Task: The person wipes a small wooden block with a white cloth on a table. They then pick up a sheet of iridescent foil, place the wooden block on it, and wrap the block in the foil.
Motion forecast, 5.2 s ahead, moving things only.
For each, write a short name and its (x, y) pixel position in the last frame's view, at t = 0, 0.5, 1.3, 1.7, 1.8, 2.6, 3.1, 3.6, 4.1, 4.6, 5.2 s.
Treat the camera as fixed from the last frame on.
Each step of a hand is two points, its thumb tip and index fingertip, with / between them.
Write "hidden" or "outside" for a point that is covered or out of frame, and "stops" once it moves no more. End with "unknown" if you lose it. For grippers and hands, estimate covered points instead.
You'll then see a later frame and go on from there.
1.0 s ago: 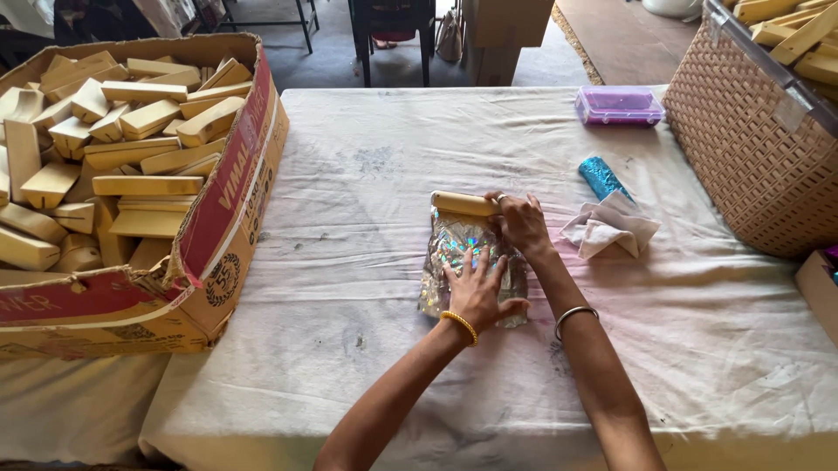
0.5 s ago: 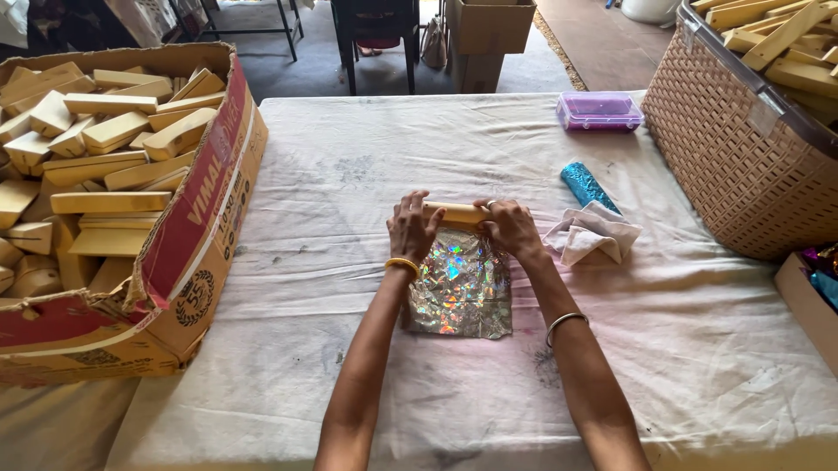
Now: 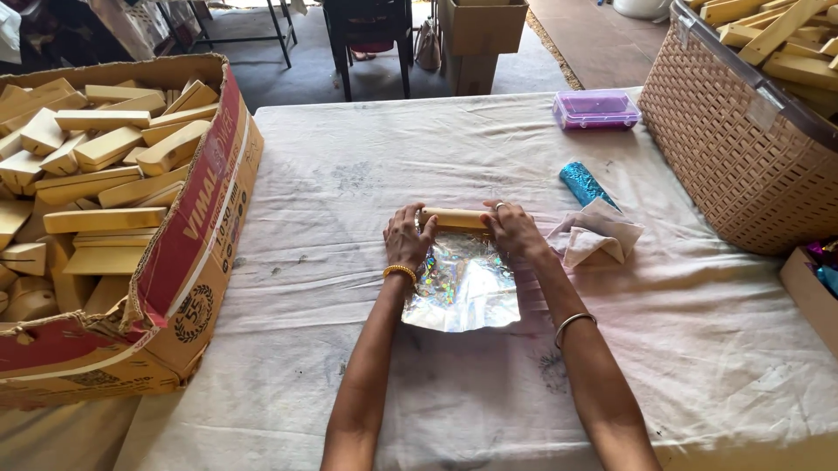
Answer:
small wooden block: (457, 218) (458, 220) (459, 227) (463, 226) (462, 226) (464, 234) (461, 234) (461, 237) (462, 234) hidden hidden
left hand: (434, 218)/(420, 204) (433, 233)/(411, 189) (440, 234)/(429, 216) (439, 231)/(431, 216) (437, 231)/(431, 216) (447, 232)/(428, 227) (437, 234)/(426, 219) (426, 241)/(427, 220) (437, 239)/(428, 221) (436, 239)/(429, 219) (440, 236)/(445, 219)
right hand: (481, 215)/(485, 207) (478, 235)/(480, 212) (489, 239)/(491, 213) (488, 232)/(493, 212) (487, 232)/(493, 213) (479, 229)/(494, 215) stops

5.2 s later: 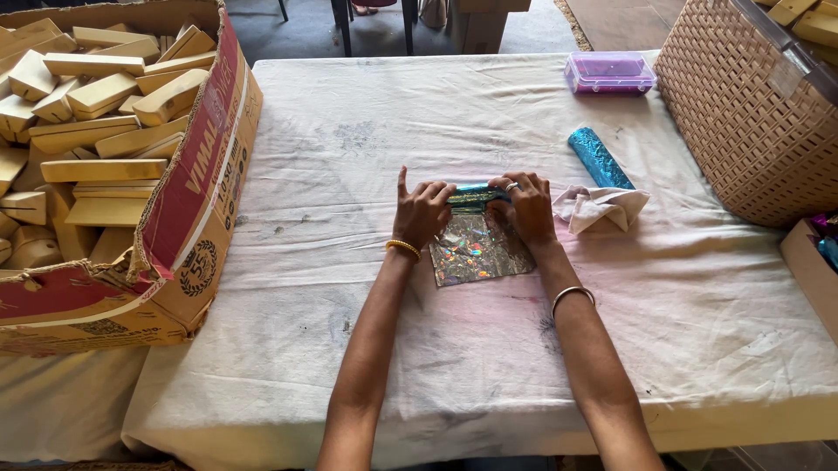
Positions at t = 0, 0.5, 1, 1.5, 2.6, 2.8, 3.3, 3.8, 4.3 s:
iridescent silver and blue foil sheet: (478, 235) (479, 234) (476, 225) (478, 216) (474, 217) (474, 215) (473, 211) (473, 210) (482, 204)
left hand: (449, 204)/(454, 187) (462, 208)/(450, 174) (458, 212)/(454, 186) (459, 214)/(453, 175) (458, 214)/(446, 180) (459, 219)/(450, 185) stops

